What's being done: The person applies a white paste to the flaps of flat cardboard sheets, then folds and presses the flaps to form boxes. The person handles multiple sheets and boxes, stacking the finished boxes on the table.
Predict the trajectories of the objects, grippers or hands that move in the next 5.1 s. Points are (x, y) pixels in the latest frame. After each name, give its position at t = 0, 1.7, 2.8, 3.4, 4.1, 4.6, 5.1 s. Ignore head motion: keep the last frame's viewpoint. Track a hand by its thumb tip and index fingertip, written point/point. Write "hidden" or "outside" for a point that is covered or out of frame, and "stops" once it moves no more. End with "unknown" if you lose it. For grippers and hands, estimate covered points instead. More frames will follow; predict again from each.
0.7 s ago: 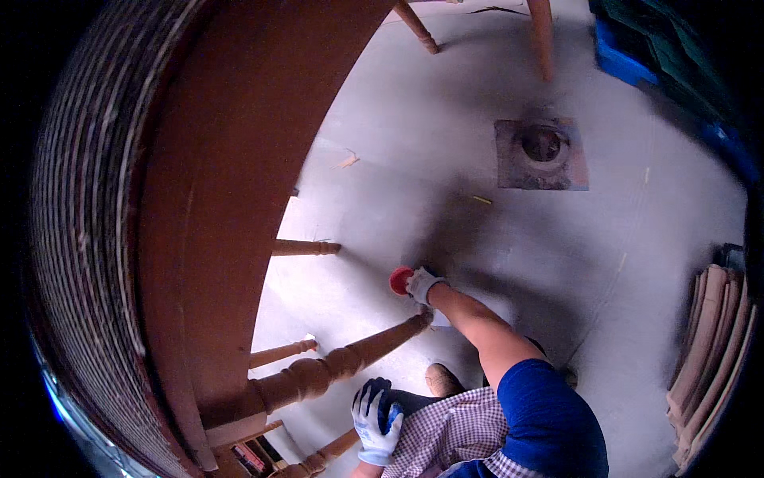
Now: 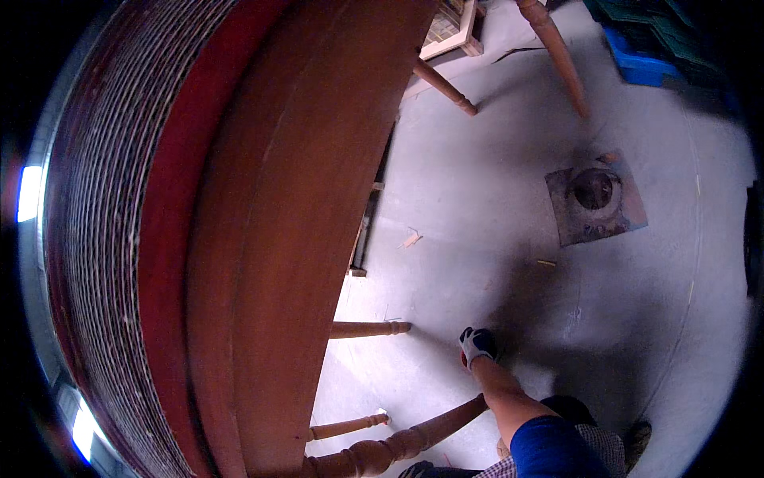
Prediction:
red printed cardboard box blank: hidden (214, 359) (214, 359) (214, 359) (214, 359) (201, 367) (117, 431)
right hand: (462, 347)/(464, 347) outside outside outside outside/(245, 455) outside/(239, 450) unknown

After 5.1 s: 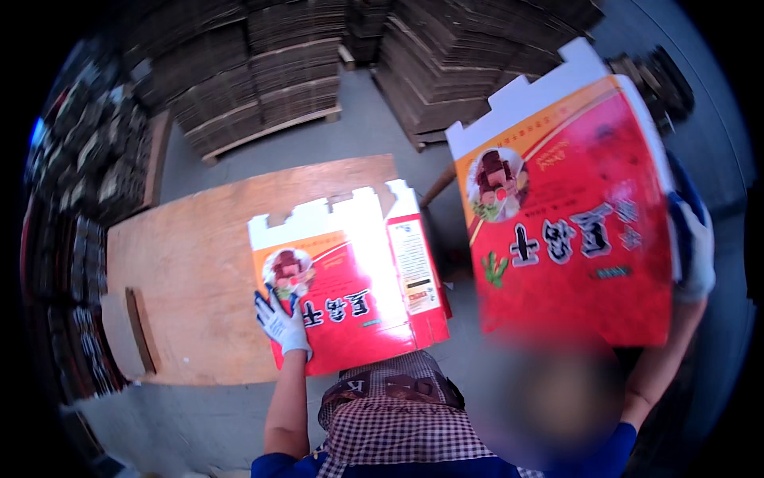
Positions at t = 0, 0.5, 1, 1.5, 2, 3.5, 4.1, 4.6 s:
red printed cardboard box blank: (561, 215) (351, 288) (359, 282) (350, 280) (350, 281) (357, 273) (360, 278) (360, 278)
left hand: (295, 299)/(266, 286) (267, 303)/(272, 289) (364, 279)/(347, 250) (361, 282)/(345, 255) unknown
right hand: (679, 193)/(667, 166) (426, 287)/(425, 266) (421, 290)/(426, 270) (446, 269)/(445, 260) (405, 248)/(402, 226) (409, 253)/(424, 234) (491, 269)/(522, 248) (531, 243)/(541, 224)

